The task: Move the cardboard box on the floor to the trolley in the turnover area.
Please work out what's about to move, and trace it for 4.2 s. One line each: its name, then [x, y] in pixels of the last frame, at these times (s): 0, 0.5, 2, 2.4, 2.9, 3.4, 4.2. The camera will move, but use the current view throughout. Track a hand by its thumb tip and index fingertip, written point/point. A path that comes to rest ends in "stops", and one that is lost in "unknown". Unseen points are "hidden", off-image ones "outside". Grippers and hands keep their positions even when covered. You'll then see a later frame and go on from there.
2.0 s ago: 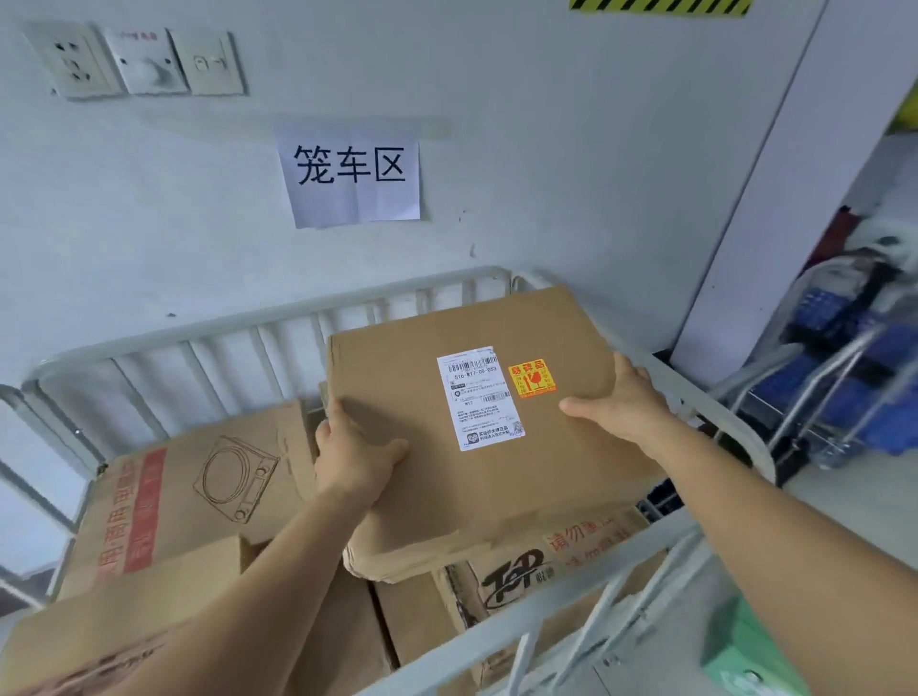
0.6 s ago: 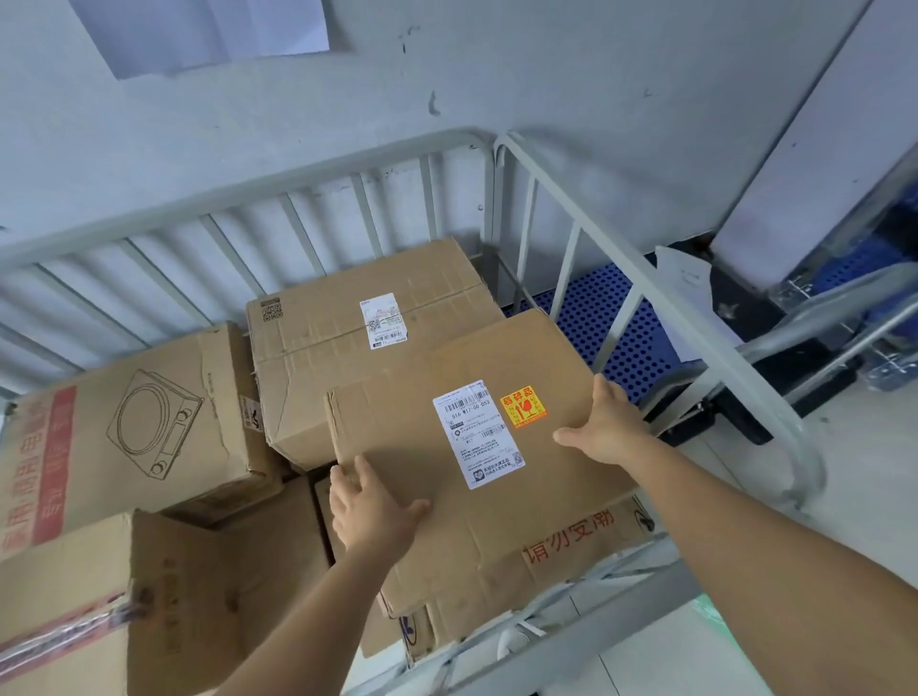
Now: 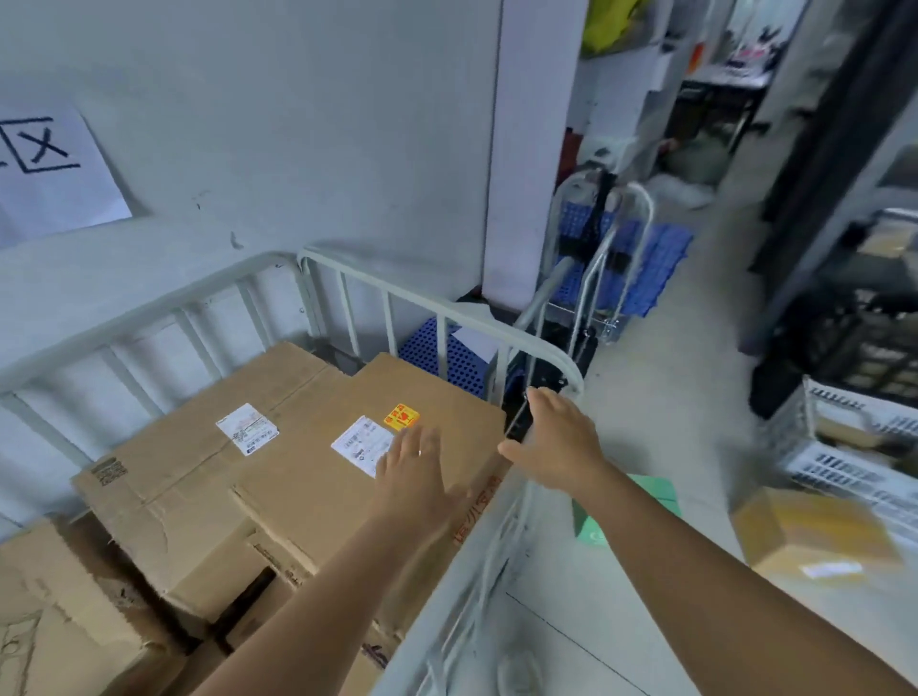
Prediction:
left hand: [466, 473]/[433, 413] [751, 637]/[729, 533] unknown
right hand: [499, 436]/[531, 379] [791, 655]/[870, 605] unknown

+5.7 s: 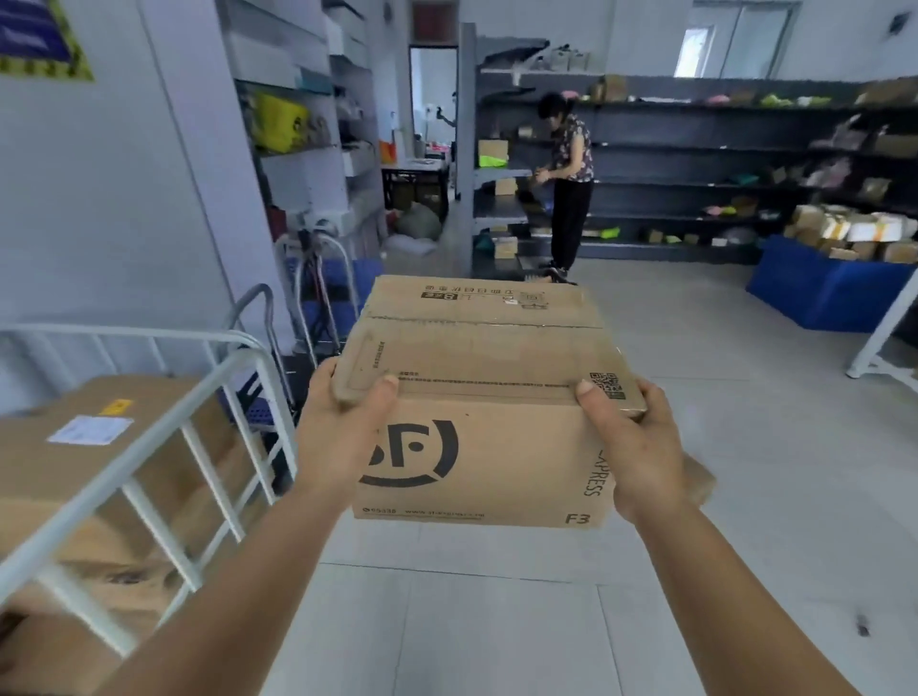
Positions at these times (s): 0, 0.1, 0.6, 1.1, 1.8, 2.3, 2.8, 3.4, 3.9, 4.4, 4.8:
SF Express cardboard box: [485, 402] [430, 383] [24, 363] outside outside outside outside stops
left hand: [390, 373]/[374, 365] [324, 358]/[298, 344] outside unknown
right hand: [582, 378]/[607, 371] [518, 354]/[542, 344] [26, 295]/[111, 272] outside outside outside outside [141, 556]/[192, 496] [402, 471]/[429, 440] [424, 416]/[445, 396] [399, 385]/[417, 373]

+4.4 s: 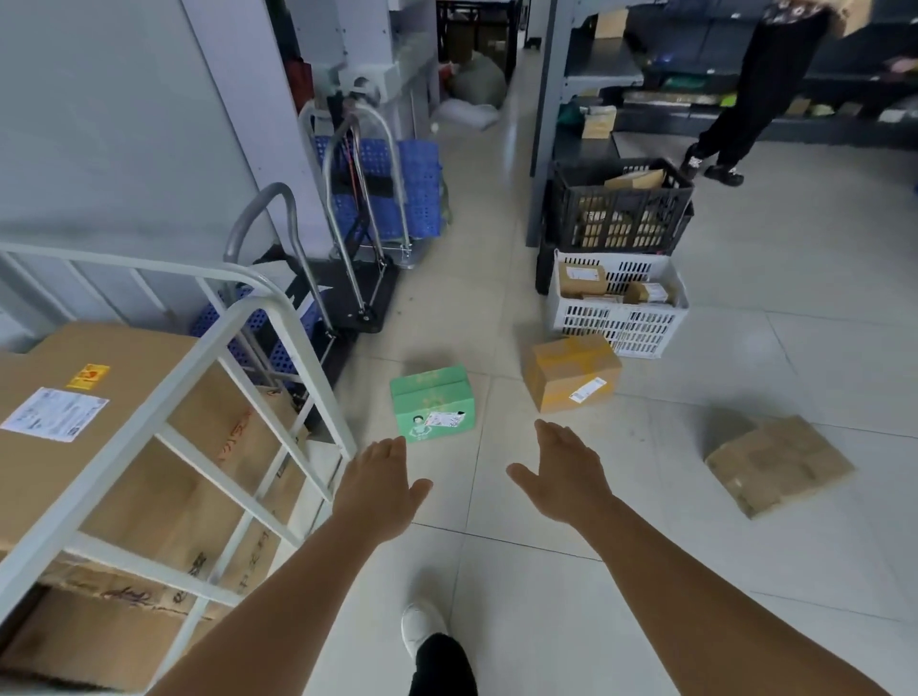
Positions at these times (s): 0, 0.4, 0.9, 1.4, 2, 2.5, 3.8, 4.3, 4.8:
green patterned cardboard box: [433, 403] [433, 403] [433, 403] [433, 394] [436, 394] [429, 320] [79, 80] outside outside
left hand: [430, 470]/[399, 426] [396, 378]/[375, 356] [394, 361]/[375, 351] [406, 389]/[390, 386] [411, 394]/[396, 391] [396, 325]/[370, 310] outside outside outside
right hand: [509, 458]/[540, 415] [462, 367]/[487, 344] [453, 354]/[471, 343] [453, 381]/[463, 377] [450, 387]/[462, 375] [449, 317]/[463, 299] [162, 82]/[181, 38] outside outside/[8, 266]

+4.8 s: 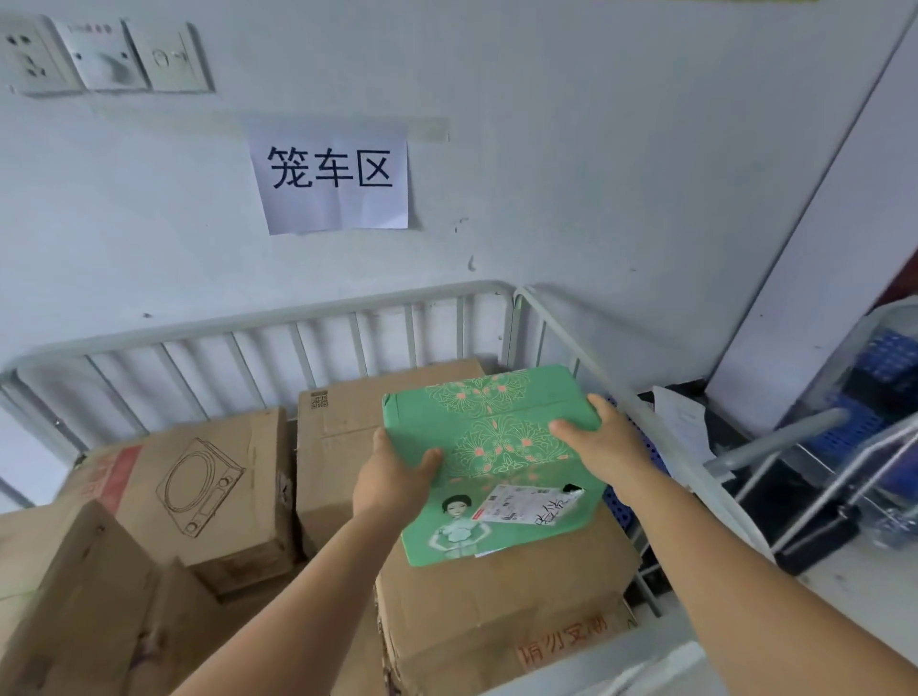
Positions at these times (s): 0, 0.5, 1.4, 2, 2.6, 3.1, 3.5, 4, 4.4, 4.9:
green patterned cardboard box: [492, 459] [535, 444] [534, 413] stops
left hand: [438, 448]/[404, 443] [476, 438]/[431, 424] [691, 628]/[683, 534] outside unknown
right hand: [549, 421]/[572, 402] [580, 416]/[612, 391] [754, 650]/[829, 608] unknown

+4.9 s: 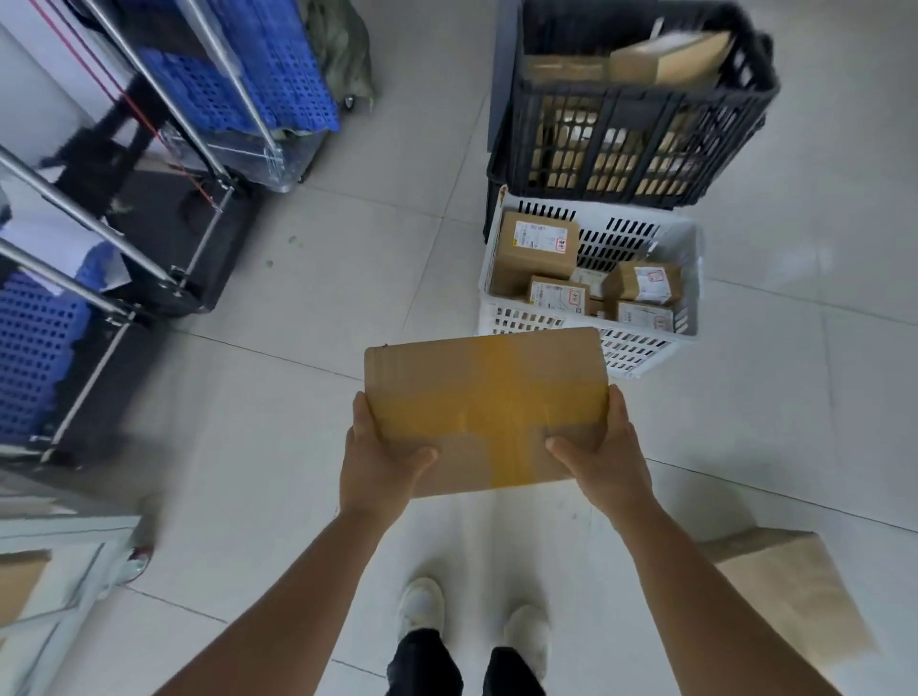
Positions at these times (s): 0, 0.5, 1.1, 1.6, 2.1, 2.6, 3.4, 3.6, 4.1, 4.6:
cardboard box with yellow tape: [488, 410] [341, 435] hidden hidden hidden hidden hidden hidden hidden hidden
left hand: [435, 449]/[390, 406] [167, 640]/outside unknown
right hand: [545, 437]/[595, 390] [462, 516]/[558, 348] unknown

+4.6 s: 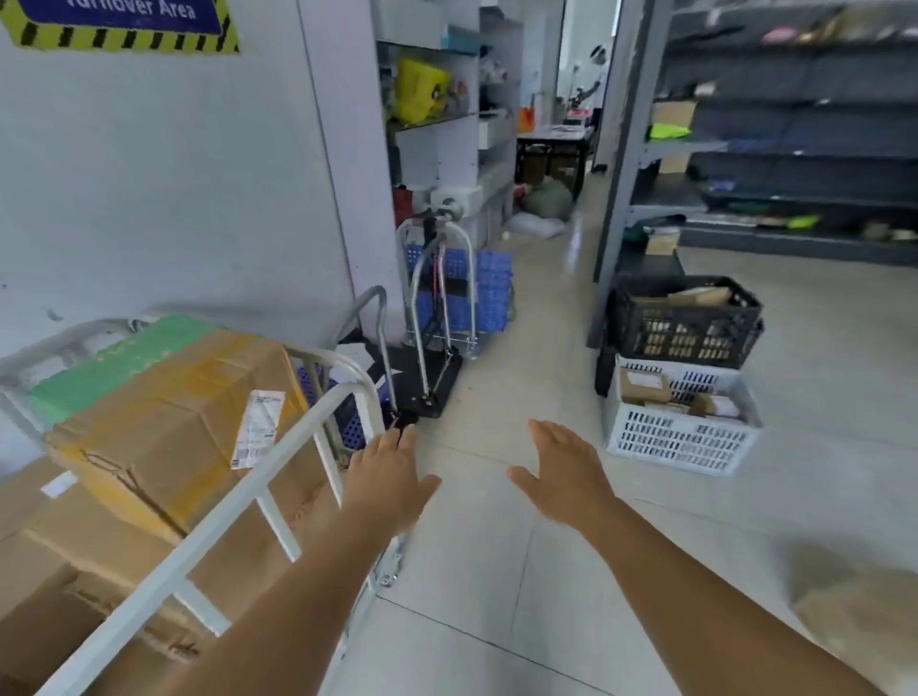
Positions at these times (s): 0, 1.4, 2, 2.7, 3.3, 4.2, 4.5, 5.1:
plain cardboard box with clear tape: [863, 624] [863, 624] [863, 624] [863, 624] [875, 627] [875, 497] [868, 475] [849, 571]
left hand: [441, 467]/[412, 414] outside outside outside/[872, 594] [901, 648]/[864, 625] outside outside outside
right hand: [509, 458]/[534, 412] outside outside outside outside outside outside outside/[912, 416]

